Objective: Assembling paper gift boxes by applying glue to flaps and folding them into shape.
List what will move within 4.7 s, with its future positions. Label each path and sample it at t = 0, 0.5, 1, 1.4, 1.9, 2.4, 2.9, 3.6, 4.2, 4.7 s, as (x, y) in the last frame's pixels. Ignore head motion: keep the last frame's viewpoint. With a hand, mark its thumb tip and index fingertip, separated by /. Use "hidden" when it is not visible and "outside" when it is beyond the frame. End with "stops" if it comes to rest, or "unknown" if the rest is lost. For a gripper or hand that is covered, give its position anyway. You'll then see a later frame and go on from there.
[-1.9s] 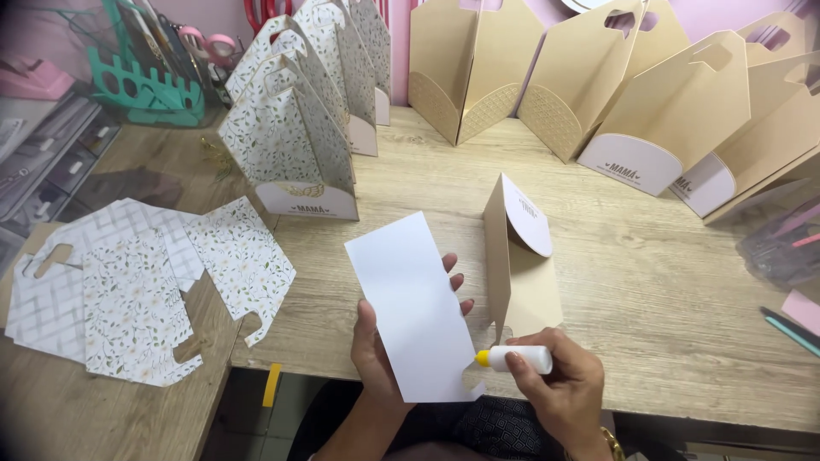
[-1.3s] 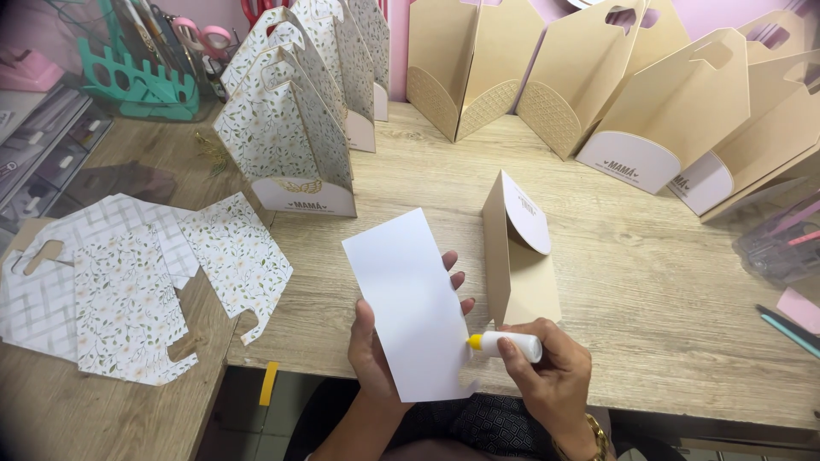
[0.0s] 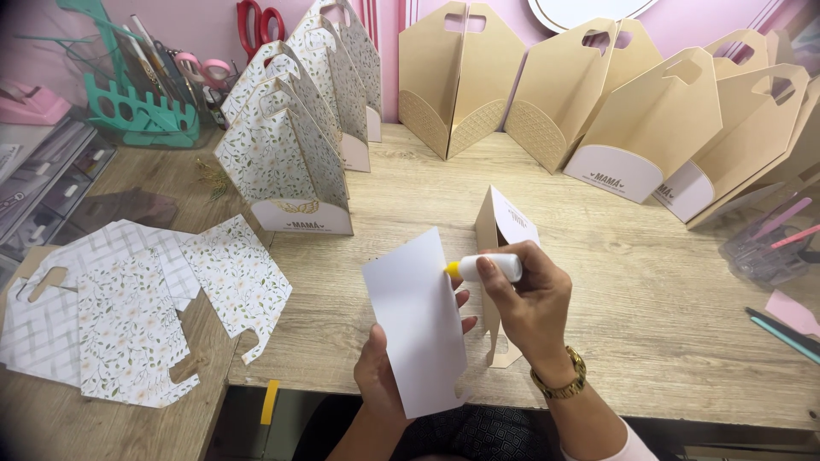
white glue bottle with yellow tip: (486, 268) (483, 233) (457, 247) (427, 262) (422, 301) (418, 350) (422, 379) (458, 366) (474, 355) (464, 362)
floral paper panel with white back: (418, 323) (425, 327) (426, 329) (429, 335) (422, 323) (406, 313) (378, 306) (353, 304) stops
left hand: (375, 325)/(436, 275) (383, 327)/(443, 276) (391, 326)/(450, 280) (399, 325)/(446, 302) (392, 321)/(439, 303) (370, 321)/(426, 273) (339, 315)/(380, 259) (306, 315)/(352, 254) stops
right hand: (483, 263)/(490, 269) (484, 225)/(488, 235) (456, 241)/(462, 246) (424, 256)/(431, 251) (427, 293)/(432, 294) (425, 346)/(427, 344) (429, 377)/(431, 379) (463, 366)/(468, 369) (481, 353)/(483, 357) (471, 362)/(476, 367)

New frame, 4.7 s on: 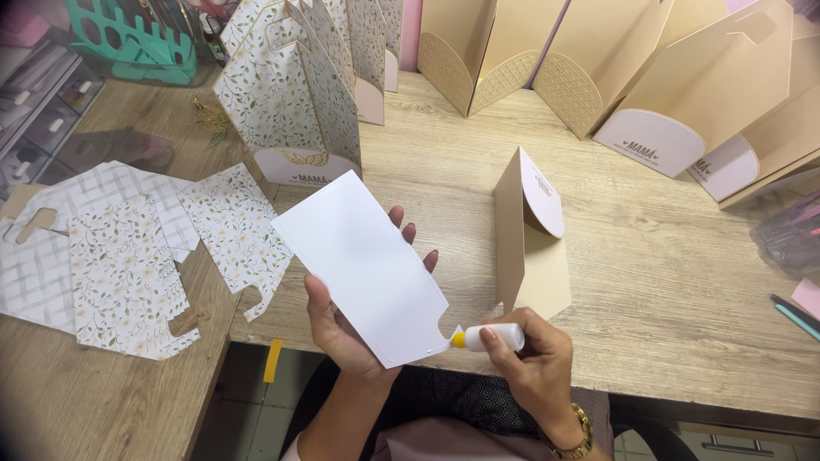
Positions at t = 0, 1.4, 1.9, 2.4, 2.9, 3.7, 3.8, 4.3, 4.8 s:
white glue bottle with yellow tip: (488, 338) (465, 357) (469, 360) (760, 251) outside (819, 230) stops
floral paper panel with white back: (363, 266) (368, 270) (368, 272) (365, 289) (455, 302) (557, 323) (580, 320) (611, 329) (583, 296)
left hand: (311, 279)/(365, 213) (319, 283)/(370, 216) (319, 287)/(370, 219) (327, 317)/(375, 235) (408, 437)/(448, 333) (586, 371)/(527, 264) (584, 378)/(522, 252) (525, 333)/(497, 265) (519, 324)/(502, 264)
right hand: (484, 333)/(487, 338) (456, 356)/(465, 352) (464, 359)/(468, 345) (760, 245)/(771, 262) (817, 212)/outside (566, 377)/(594, 364) (615, 356)/(683, 356) (643, 363)/(662, 306) (609, 324)/(631, 284)

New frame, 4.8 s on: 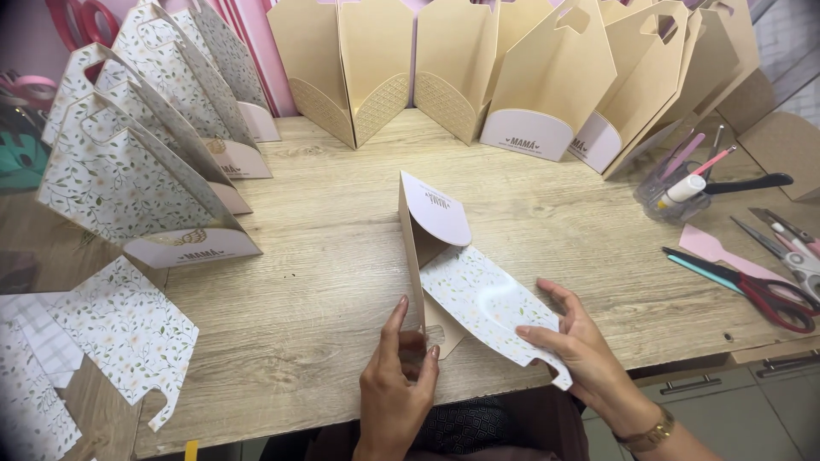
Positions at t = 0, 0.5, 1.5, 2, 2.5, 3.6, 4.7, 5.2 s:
floral paper panel with white back: (493, 307) (465, 288) (448, 276) (443, 276) stops
kraft gift box with MAMÁ flap: (434, 256) (426, 255) (416, 256) (411, 256) (416, 253) (434, 251) stops
left hand: (436, 356)/(404, 301) (451, 353)/(415, 301) (451, 353)/(418, 298) (450, 352)/(415, 296) (437, 353)/(400, 296) (410, 354)/(390, 295) (459, 393)/(413, 347) (460, 392)/(409, 346)
right hand: (518, 331)/(535, 283) (489, 319)/(514, 271) (458, 287)/(487, 239) (451, 285)/(480, 237) (490, 291)/(504, 240) (478, 321)/(463, 308) (474, 323)/(463, 308) (491, 316)/(465, 310)

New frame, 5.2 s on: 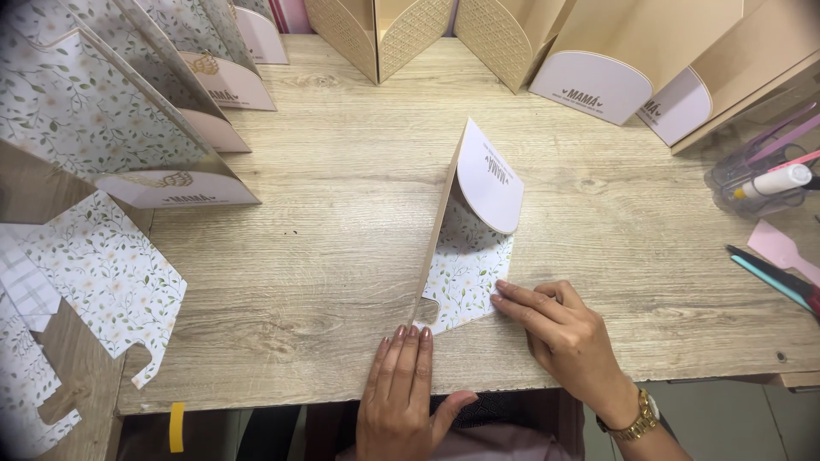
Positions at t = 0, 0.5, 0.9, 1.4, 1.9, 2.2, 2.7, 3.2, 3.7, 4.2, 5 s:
left hand: (479, 393)/(426, 333) (479, 391)/(426, 334) (481, 393)/(428, 334) (476, 393)/(434, 337) (434, 376)/(438, 336) (425, 374)/(434, 335) (492, 329)/(483, 286) (496, 271)/(472, 233) (479, 231)/(478, 240) (484, 228)/(486, 239) (476, 263)/(523, 239)
right hand: (524, 309)/(495, 299) (521, 310)/(495, 300) (523, 310)/(495, 302) (469, 311)/(436, 297) (503, 351)/(450, 328) (527, 335)/(495, 312) (496, 343)/(488, 319) (467, 362)/(467, 328) (468, 359)/(461, 314) (469, 359)/(462, 311) (474, 357)/(471, 314)

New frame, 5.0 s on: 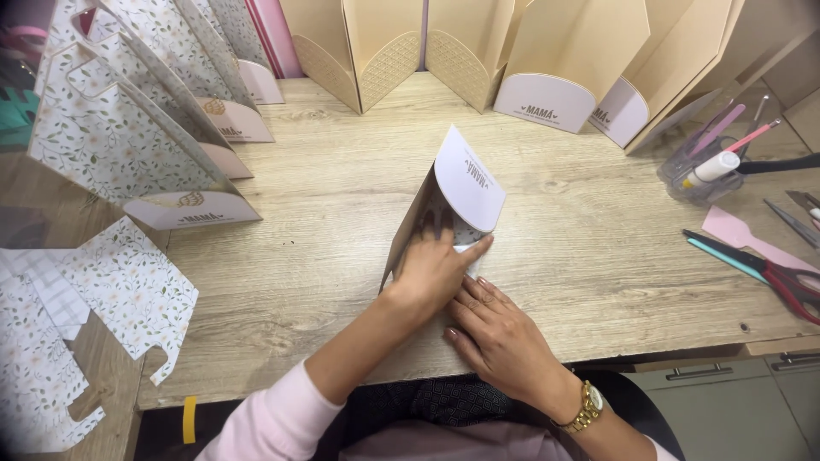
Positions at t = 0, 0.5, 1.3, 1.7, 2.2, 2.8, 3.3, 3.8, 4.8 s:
white glue bottle with yellow tip: (711, 169) (711, 169) (711, 169) (711, 169) (711, 169) (711, 169) (711, 169) (708, 164) (450, 380)
floral paper panel with white back: (464, 238) (464, 238) (464, 238) (464, 247) (491, 237) (481, 227) (499, 235) stops
floral paper panel with white back: (33, 365) (33, 365) (33, 365) (33, 365) (33, 365) outside outside (282, 289) (340, 297)
left hand: (449, 257)/(491, 235) (421, 332)/(455, 282) (426, 234)/(404, 195) (387, 213)/(380, 161) (389, 269)/(366, 219) (2, 383)/outside outside (237, 288)/(308, 238) (304, 317)/(353, 262)
right hand: (446, 331)/(443, 296) (448, 333)/(442, 294) (473, 325)/(465, 278) (519, 301)/(541, 247) (508, 273)/(550, 225) (491, 269)/(540, 223) (492, 280)/(538, 230) (694, 171)/(748, 163) (447, 385)/(448, 366)

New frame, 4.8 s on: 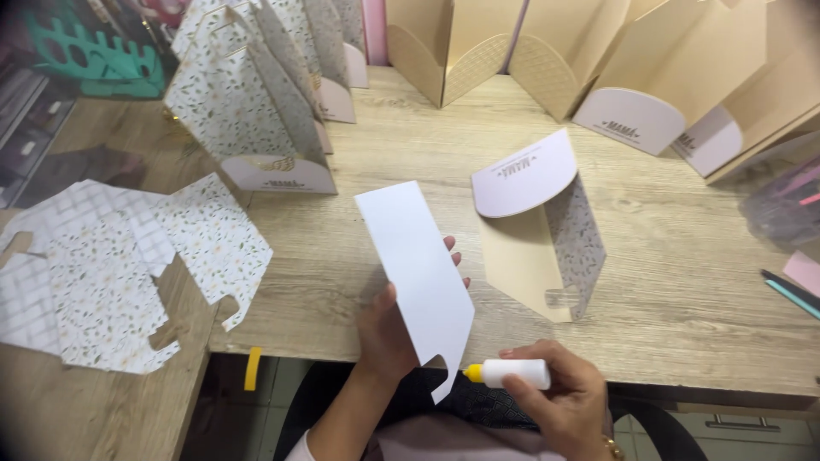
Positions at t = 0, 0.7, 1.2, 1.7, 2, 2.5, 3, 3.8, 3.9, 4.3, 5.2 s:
white glue bottle with yellow tip: (509, 374) (461, 367) (476, 354) (482, 369) (474, 384) (466, 408) (481, 407) (474, 410) (485, 402) (491, 381) (512, 316)
right hand: (511, 377)/(512, 360) (460, 367)/(465, 361) (472, 353)/(476, 348) (480, 368)/(482, 367) (468, 386)/(475, 378) (456, 412)/(467, 392) (474, 413)/(485, 394) (467, 411)/(480, 399) (478, 405)/(486, 387) (487, 382)/(498, 374) (507, 312)/(508, 319)

